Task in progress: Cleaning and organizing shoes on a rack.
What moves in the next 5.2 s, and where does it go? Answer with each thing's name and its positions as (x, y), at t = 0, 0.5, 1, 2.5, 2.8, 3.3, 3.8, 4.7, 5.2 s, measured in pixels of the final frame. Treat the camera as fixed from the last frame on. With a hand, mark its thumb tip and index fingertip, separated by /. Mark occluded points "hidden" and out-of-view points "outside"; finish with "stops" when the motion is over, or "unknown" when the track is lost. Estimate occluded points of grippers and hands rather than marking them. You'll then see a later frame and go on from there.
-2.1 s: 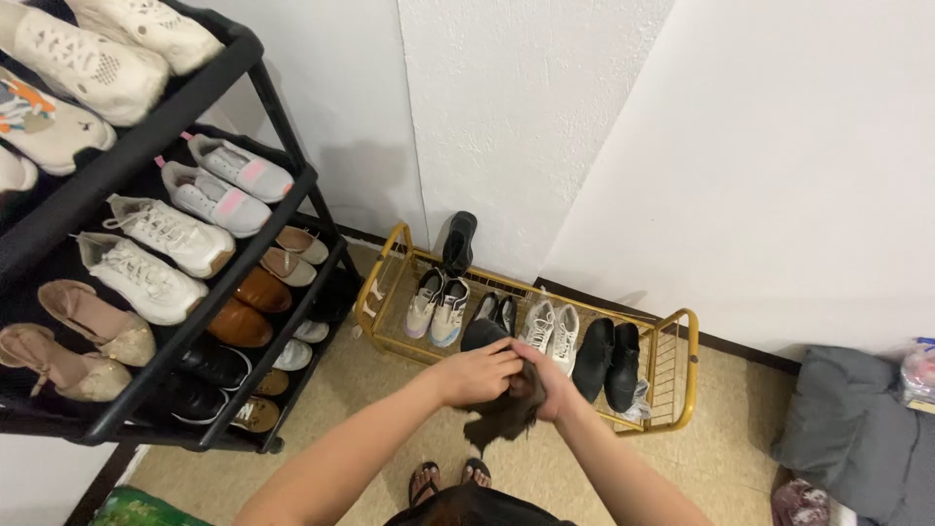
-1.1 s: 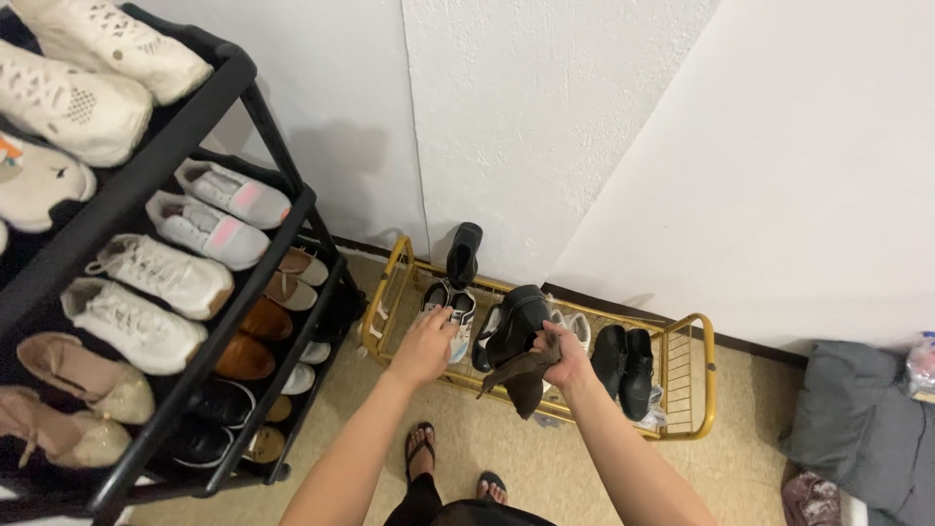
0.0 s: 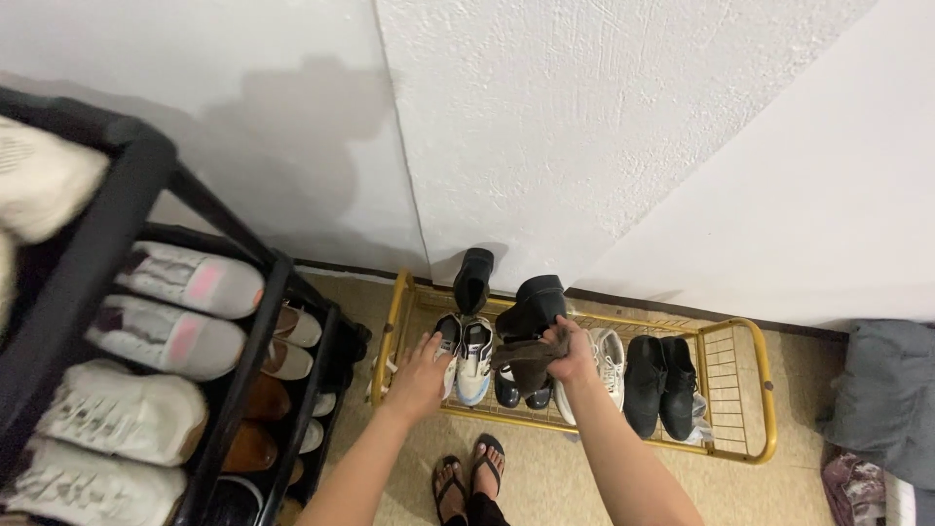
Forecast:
black leather lace-up shoe: (532, 308) (514, 284) (513, 274) stops
black leather lace-up shoe: (472, 281) (472, 281) (472, 281) (465, 254) (453, 270) (448, 295) (476, 317) (467, 293) (475, 317)
dark brown cloth: (527, 359) (504, 320) (498, 307) (510, 322) (512, 351) (504, 373) (521, 354) (526, 394) (741, 391)
left hand: (434, 385)/(446, 357) (438, 360)/(446, 338) (444, 358)/(449, 340) (466, 245)/(459, 263) (448, 261)/(449, 267) (417, 279)/(425, 283) (427, 311)/(443, 320) (490, 350)/(477, 336) (472, 333)/(474, 323)
right hand: (557, 315)/(562, 330) (532, 288)/(536, 302) (524, 277)/(525, 289) (531, 293)/(520, 293) (529, 324)/(516, 326) (497, 343)/(513, 327) (504, 371)/(523, 307) (515, 382)/(534, 323) outside/(807, 285)

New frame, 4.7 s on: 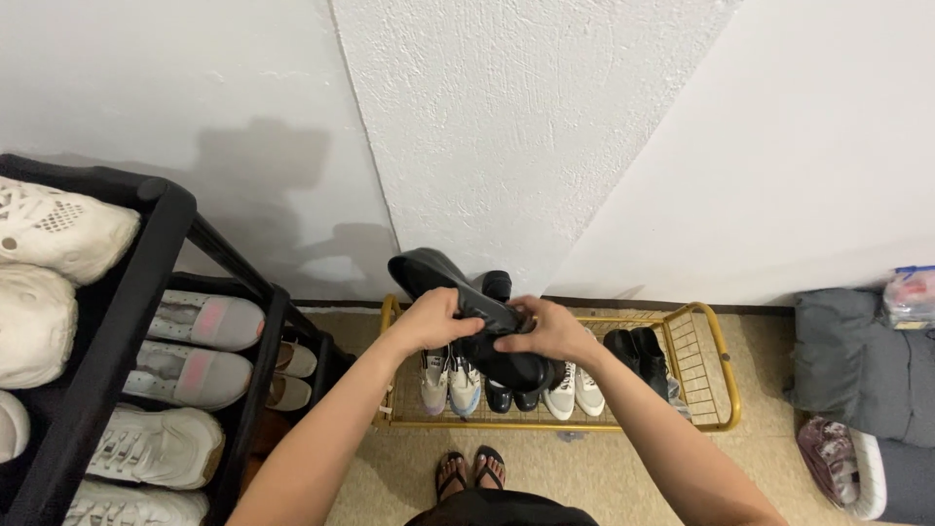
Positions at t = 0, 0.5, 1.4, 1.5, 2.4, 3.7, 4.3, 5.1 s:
black leather lace-up shoe: (456, 292) (464, 313) (478, 296) (476, 294) (473, 283) (477, 270) (473, 269) (480, 263)
dark brown cloth: (511, 362) (653, 319) (536, 359) (510, 366) (509, 296) (503, 310) (503, 298) (508, 300)
left hand: (479, 329)/(467, 321) (463, 321)/(464, 314) (476, 306)/(471, 300) (475, 304)/(474, 299) (475, 295)/(478, 291) (478, 270)/(481, 275) stops
right hand: (501, 351)/(512, 307) (770, 299)/(687, 241) (555, 324)/(553, 322) (545, 311)/(542, 318) (482, 326)/(492, 295) (504, 327)/(498, 313) (499, 310)/(494, 291) (507, 298)/(507, 287)

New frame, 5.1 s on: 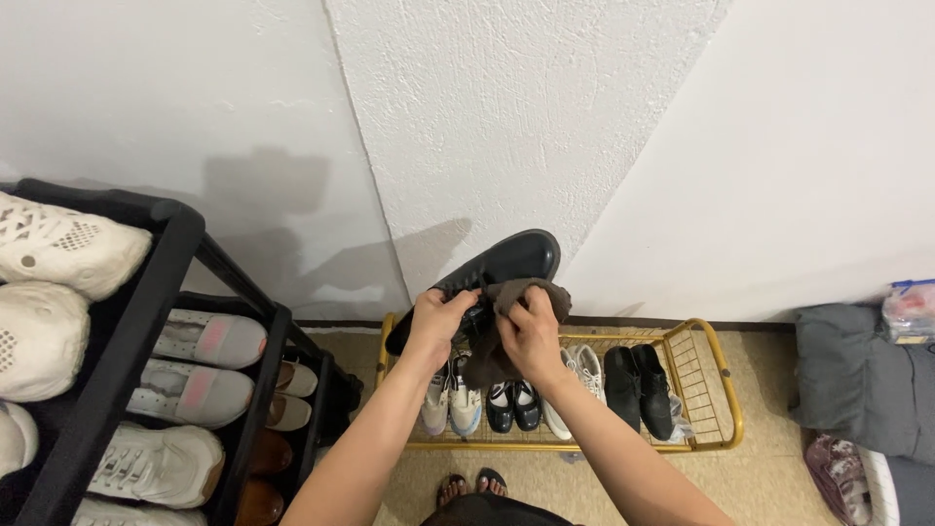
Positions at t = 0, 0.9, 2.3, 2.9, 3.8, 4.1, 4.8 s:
dark brown cloth: (504, 317) (495, 329) (502, 326) (502, 307) (505, 298) (511, 309) (515, 295)
left hand: (473, 293)/(479, 292) (476, 295)/(480, 297) (495, 293)/(499, 306) (486, 296)/(487, 315) (499, 305)/(499, 319) (491, 301)/(493, 319) (503, 319)/(500, 318)
right hand: (503, 316)/(502, 305) (514, 326)/(506, 300) (522, 319)/(518, 295) (521, 317)/(512, 298) (522, 312)/(509, 280) (526, 323)/(519, 304) (523, 324)/(515, 292)

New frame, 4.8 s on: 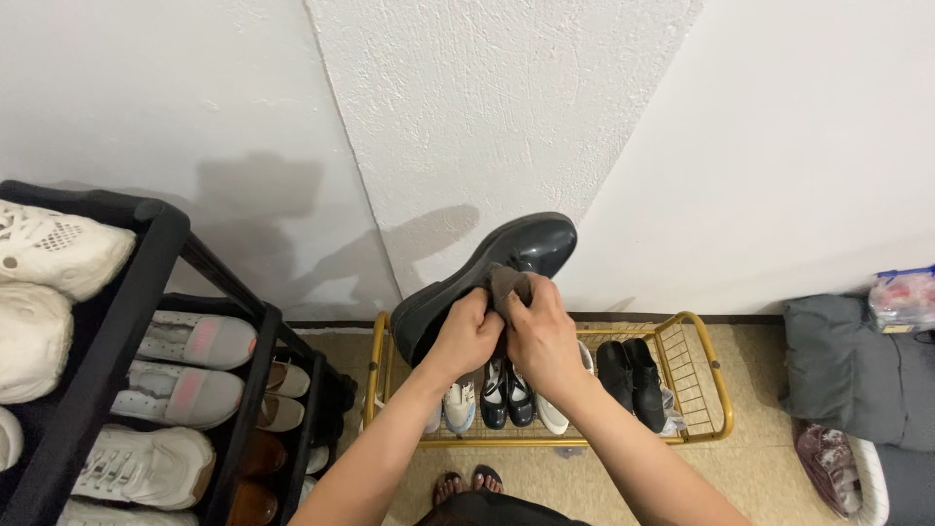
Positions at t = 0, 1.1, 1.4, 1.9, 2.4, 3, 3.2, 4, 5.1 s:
black leather lace-up shoe: (482, 278) (486, 288) (485, 287) (481, 298) (483, 300) (484, 313) (490, 317) (496, 308) (493, 304)
dark brown cloth: (505, 289) (523, 281) (515, 291) (533, 282) (531, 320) (508, 321) (510, 348) stops
left hand: (495, 314)/(492, 313) (504, 300)/(497, 302) (498, 298)/(491, 305) (512, 315)/(497, 329) (507, 313)/(498, 319) (474, 290)/(486, 301) (474, 291)/(488, 309) (475, 330)/(470, 329) (476, 325)/(479, 330)
right hand: (515, 318)/(505, 286) (533, 312)/(528, 284) (524, 315)/(522, 292) (542, 303)/(539, 278) (533, 323)/(536, 314) (476, 341)/(524, 302) (496, 330)/(523, 304) (497, 337)/(516, 305) (502, 333)/(518, 298)

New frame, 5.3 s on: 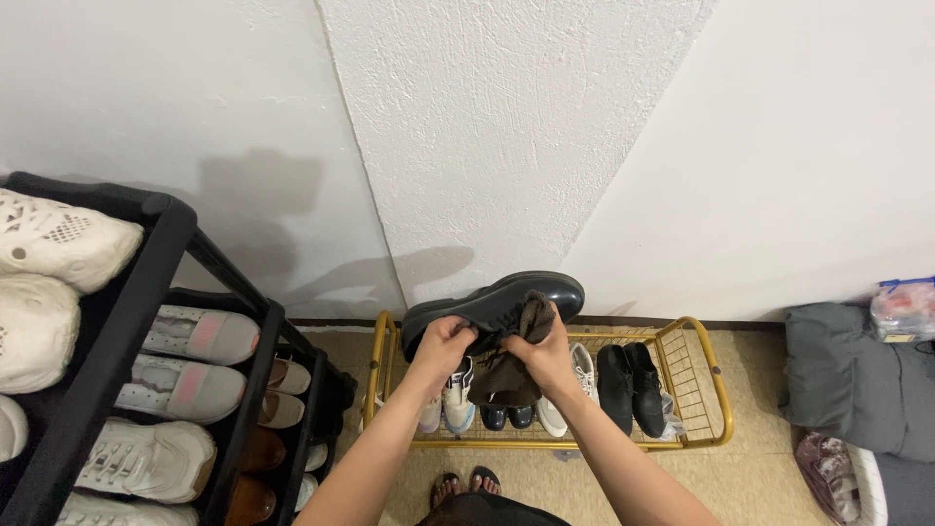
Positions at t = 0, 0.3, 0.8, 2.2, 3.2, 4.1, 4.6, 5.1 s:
black leather lace-up shoe: (492, 311) (491, 315) (488, 314) (469, 301) (451, 296) (457, 286) (454, 293) (446, 292)
dark brown cloth: (511, 359) (514, 360) (510, 363) (520, 380) (482, 331) (468, 322) (501, 390) (564, 357)
left hand: (475, 330)/(483, 331) (478, 339)/(485, 337) (468, 325)/(479, 329) (452, 305)/(465, 308) (453, 311)/(469, 317) (439, 300)/(462, 296) (443, 303)/(461, 299) (434, 299)/(454, 292)
right hand: (506, 339)/(521, 303) (507, 340)/(520, 304) (504, 344)/(511, 311) (521, 368)/(529, 363) (483, 350)/(488, 333) (490, 352)/(464, 330) (498, 369)/(495, 346) (555, 357)/(570, 336)

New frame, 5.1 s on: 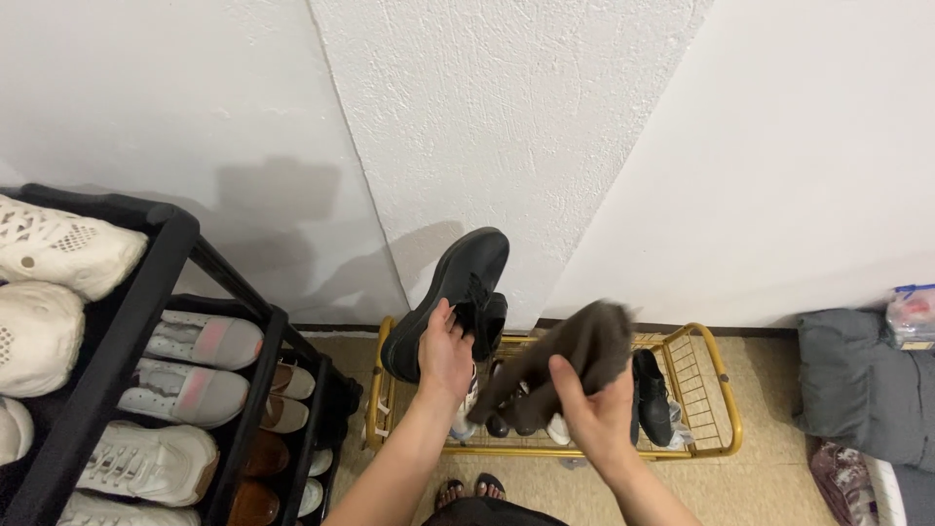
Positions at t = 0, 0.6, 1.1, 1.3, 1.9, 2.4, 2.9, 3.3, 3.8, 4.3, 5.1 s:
black leather lace-up shoe: (451, 297) (457, 300) (469, 291) (477, 297) (492, 293) (470, 297) (444, 302) (450, 309) (431, 309) (429, 296) (453, 306)
dark brown cloth: (567, 359) (489, 340) (494, 327) (490, 344) (490, 352) (500, 359) (483, 336) (480, 334) (478, 328) (471, 316) (550, 420)
left hand: (440, 303)/(460, 297) (450, 312)/(472, 310) (469, 326)/(477, 313) (459, 324)/(471, 323) (470, 319)/(479, 318) (460, 305)/(467, 306) (451, 317)/(459, 323) (451, 316)/(462, 319) (447, 324)/(462, 323) (442, 308)/(454, 305) (452, 313)/(459, 302)
right hand: (558, 359)/(573, 339) (485, 362)/(482, 320) (496, 325)/(494, 308) (489, 336)/(486, 322) (497, 341)/(491, 326) (506, 354)/(506, 336) (467, 368)/(468, 362) (432, 387)/(463, 356) (430, 383)/(461, 344) (462, 338)/(472, 309) (497, 327)/(507, 295)

